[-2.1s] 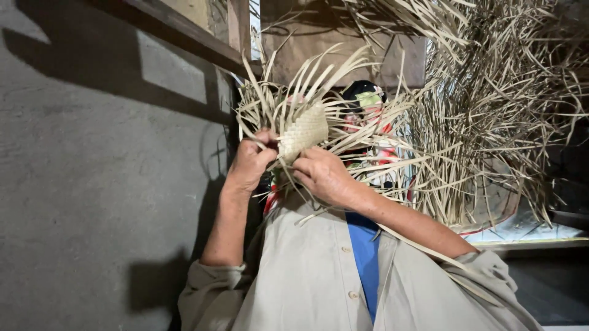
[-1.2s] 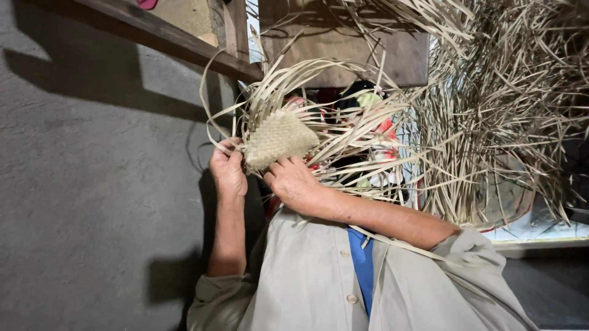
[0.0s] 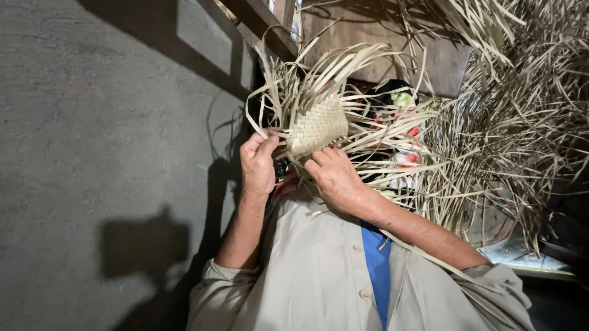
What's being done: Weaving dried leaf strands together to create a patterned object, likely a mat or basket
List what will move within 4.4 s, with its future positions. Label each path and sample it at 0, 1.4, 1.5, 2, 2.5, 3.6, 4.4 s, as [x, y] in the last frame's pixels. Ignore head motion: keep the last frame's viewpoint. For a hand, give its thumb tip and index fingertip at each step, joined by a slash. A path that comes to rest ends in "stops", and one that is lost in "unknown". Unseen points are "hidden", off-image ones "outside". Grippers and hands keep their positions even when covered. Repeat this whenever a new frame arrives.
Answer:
woven dried leaf piece with loose strands: [318, 126] [334, 122] [335, 122] [340, 120] [337, 123] [337, 128] [341, 130]
left hand: [280, 135]/[283, 132] [313, 150]/[314, 143] [315, 150]/[314, 143] [319, 152]/[317, 151] [317, 146]/[317, 141] [311, 143]/[312, 139] [321, 146]/[328, 140]
right hand: [314, 174]/[315, 173] [325, 149]/[324, 138] [325, 149]/[324, 139] [324, 149]/[321, 141] [320, 163]/[329, 164] [347, 135]/[342, 127] [333, 136]/[335, 135]

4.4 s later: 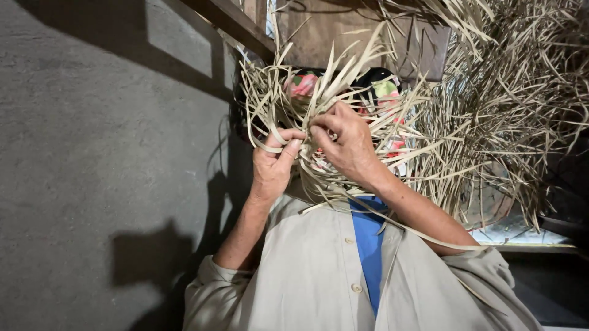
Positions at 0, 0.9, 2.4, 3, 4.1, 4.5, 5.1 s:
woven dried leaf piece with loose strands: [318, 122] [317, 130] [311, 127] [310, 129] [310, 131] [305, 132] [303, 120]
left hand: [299, 140]/[305, 134] [300, 146]/[297, 143] [287, 138]/[287, 129] [288, 136]/[289, 129] [289, 143]/[277, 137] [280, 119]/[280, 127] [273, 123]/[277, 120]
right hand: [311, 129]/[313, 127] [349, 147]/[347, 144] [300, 139]/[311, 136] [302, 154]/[304, 149] [367, 113]/[395, 86] [291, 176]/[305, 177] [305, 157]/[305, 154]

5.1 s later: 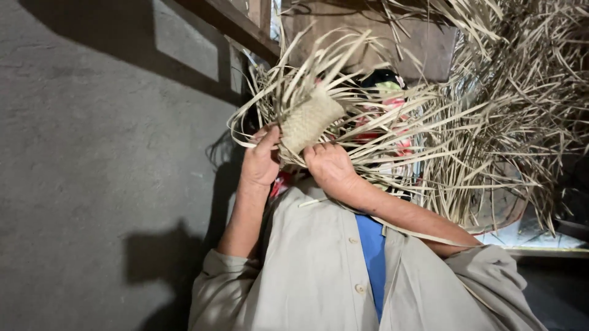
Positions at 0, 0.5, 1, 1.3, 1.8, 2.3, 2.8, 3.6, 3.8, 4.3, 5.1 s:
woven dried leaf piece with loose strands: [308, 123] [309, 121] [308, 121] [307, 122] [301, 119] [295, 112] [291, 109] [314, 114] [314, 117] [318, 114] [312, 124]
left hand: [278, 126]/[283, 123] [273, 123]/[273, 114] [267, 121]/[269, 114] [267, 120]/[269, 115] [261, 113]/[263, 107] [226, 97]/[257, 94] [278, 130]/[260, 114] [275, 130]/[290, 130] [286, 140]/[292, 135] [293, 137]/[297, 133] [275, 141]/[279, 131]
right hand: [311, 159]/[311, 156] [310, 161]/[312, 161] [309, 161]/[312, 162] [308, 161]/[312, 161] [303, 166]/[305, 163] [311, 164]/[305, 155] [308, 148]/[309, 130] [325, 143]/[328, 129] [308, 146]/[309, 157] [313, 140]/[313, 150] [296, 159]/[311, 167]

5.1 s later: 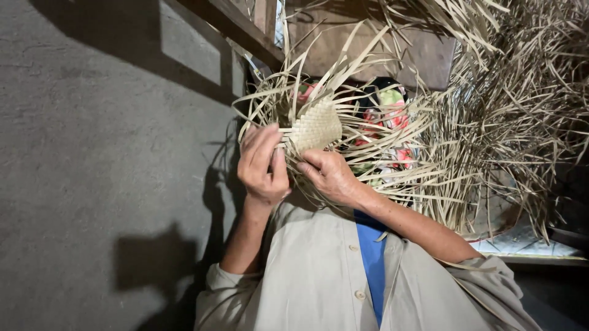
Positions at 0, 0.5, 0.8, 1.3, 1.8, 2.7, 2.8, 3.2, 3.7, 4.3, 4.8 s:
woven dried leaf piece with loose strands: [315, 128] [313, 129] [310, 133] [302, 132] [297, 117] [288, 122] [288, 122] [286, 124] [295, 125] [305, 132] [308, 136]
left hand: [278, 145]/[282, 135] [269, 129]/[271, 127] [294, 141]/[279, 139] [285, 144]/[269, 136] [280, 109]/[263, 97] [270, 124]/[250, 108] [269, 126]/[250, 108] [245, 119]/[253, 111] [276, 141]/[258, 120] [293, 151]/[277, 130] [276, 147]/[278, 132]
right hand: [298, 162]/[312, 171] [297, 168]/[305, 172] [294, 174]/[297, 174] [288, 180]/[290, 173] [307, 190]/[291, 161] [292, 196]/[280, 175] [291, 195]/[280, 175] [289, 197]/[277, 176] [317, 190]/[305, 173] [349, 185]/[339, 171] [297, 181]/[301, 181]

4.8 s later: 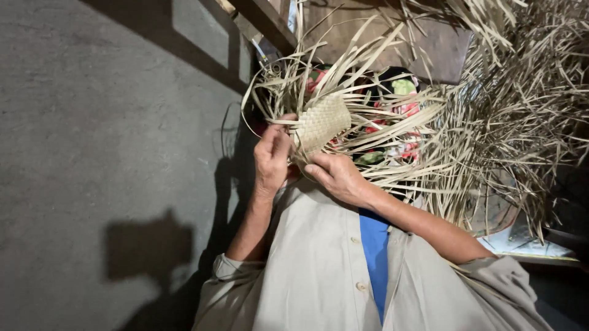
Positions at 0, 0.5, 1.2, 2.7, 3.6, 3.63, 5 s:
woven dried leaf piece with loose strands: [321, 123] [321, 127] [334, 122] stops
left hand: [290, 133]/[291, 118] [275, 133]/[275, 136] [317, 149]/[300, 141] [297, 129]/[298, 127] [314, 137]/[310, 138] [315, 137]/[311, 137] [298, 127]/[299, 131]
right hand: [307, 169]/[310, 170] [313, 168]/[312, 167] [320, 161]/[325, 158] [317, 159]/[323, 163] [319, 157]/[323, 160] [319, 158]/[323, 160] [315, 152]/[316, 155]

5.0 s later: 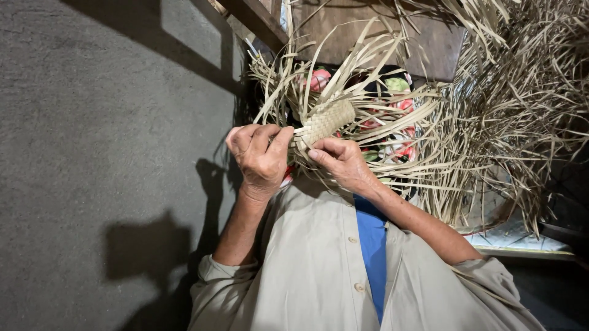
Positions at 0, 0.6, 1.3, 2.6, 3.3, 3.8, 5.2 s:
left hand: [290, 129]/[291, 132] [294, 132]/[289, 123] [292, 131]/[292, 129] [299, 129]/[303, 125] [294, 129]/[302, 125] [297, 136]/[298, 135] [306, 134]/[301, 133]

